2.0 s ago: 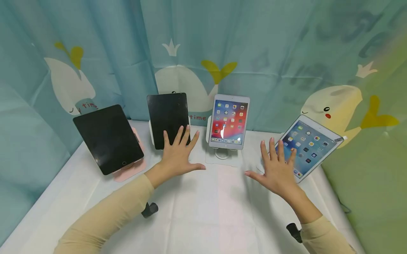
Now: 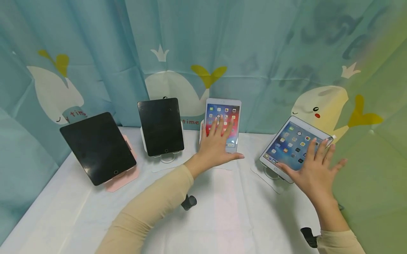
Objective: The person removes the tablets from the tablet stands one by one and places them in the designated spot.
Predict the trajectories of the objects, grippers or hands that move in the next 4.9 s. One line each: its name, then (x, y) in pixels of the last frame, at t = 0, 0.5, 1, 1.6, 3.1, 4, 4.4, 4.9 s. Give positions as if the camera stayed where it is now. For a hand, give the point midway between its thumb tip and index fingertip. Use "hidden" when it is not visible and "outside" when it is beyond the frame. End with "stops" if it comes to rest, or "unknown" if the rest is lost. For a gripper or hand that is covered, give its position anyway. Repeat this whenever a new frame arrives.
left hand: (238, 137) (251, 137) (258, 134) (268, 139) (275, 148) (276, 145) stops
right hand: (297, 153) (311, 154) (318, 154) (314, 153) (311, 154) (309, 159) stops

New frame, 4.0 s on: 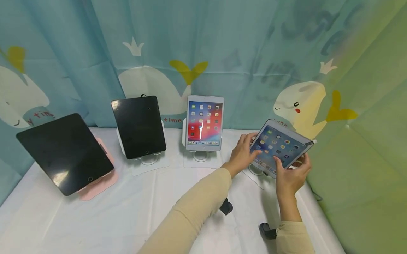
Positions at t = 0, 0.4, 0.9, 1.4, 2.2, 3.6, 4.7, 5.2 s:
white tablet with blue screen: (279, 147) (279, 147) (281, 149) (278, 148) (258, 162) (229, 191) (240, 194) (240, 195)
left hand: (260, 142) (262, 140) (262, 142) (257, 143) (242, 152) (214, 184) (224, 187) (222, 189)
right hand: (291, 155) (291, 156) (294, 155) (292, 154) (273, 159) (241, 182) (249, 187) (249, 188)

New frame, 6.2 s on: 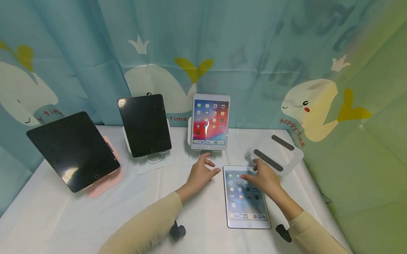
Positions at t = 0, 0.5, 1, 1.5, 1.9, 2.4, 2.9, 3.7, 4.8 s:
left hand: (215, 162) (206, 150) (193, 136) (191, 130) (191, 129) (192, 125) (193, 123) (196, 125) (195, 127)
right hand: (248, 169) (241, 160) (242, 145) (239, 136) (236, 132) (228, 126) (225, 124) stops

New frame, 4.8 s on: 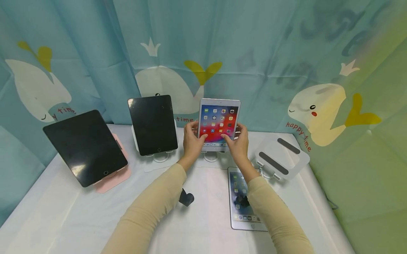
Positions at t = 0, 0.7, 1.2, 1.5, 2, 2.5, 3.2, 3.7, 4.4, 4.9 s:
white tablet with red and blue screen: (218, 124) (219, 123) (220, 124) (220, 127) (217, 136) (212, 150) (210, 164) (209, 175) (207, 193) (210, 195)
left hand: (202, 128) (202, 125) (203, 124) (202, 127) (200, 136) (195, 150) (193, 163) (192, 173) (190, 191) (191, 194)
right hand: (230, 128) (231, 127) (233, 127) (233, 131) (232, 139) (228, 152) (226, 166) (226, 176) (224, 194) (226, 195)

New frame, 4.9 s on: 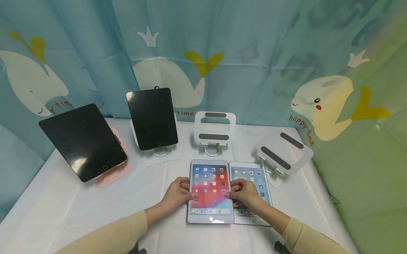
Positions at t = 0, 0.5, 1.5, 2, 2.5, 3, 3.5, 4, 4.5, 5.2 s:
left hand: (192, 189) (193, 188) (188, 183) (172, 169) (154, 161) (144, 149) (128, 139) (134, 129) (138, 123) (140, 122)
right hand: (227, 191) (228, 191) (232, 173) (224, 165) (216, 157) (203, 146) (191, 133) (184, 125) (176, 117) (172, 117)

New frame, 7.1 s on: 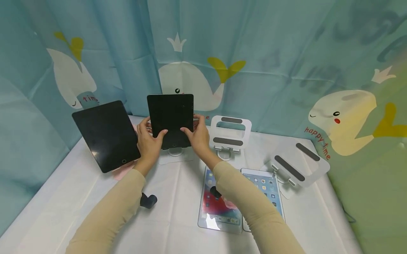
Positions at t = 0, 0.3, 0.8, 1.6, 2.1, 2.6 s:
black tablet with dark screen: (171, 121) (171, 121) (171, 126) (172, 141) (174, 155) (174, 170)
left hand: (157, 123) (156, 124) (157, 129) (155, 142) (156, 156) (158, 169)
right hand: (187, 122) (186, 122) (188, 127) (190, 143) (191, 158) (192, 172)

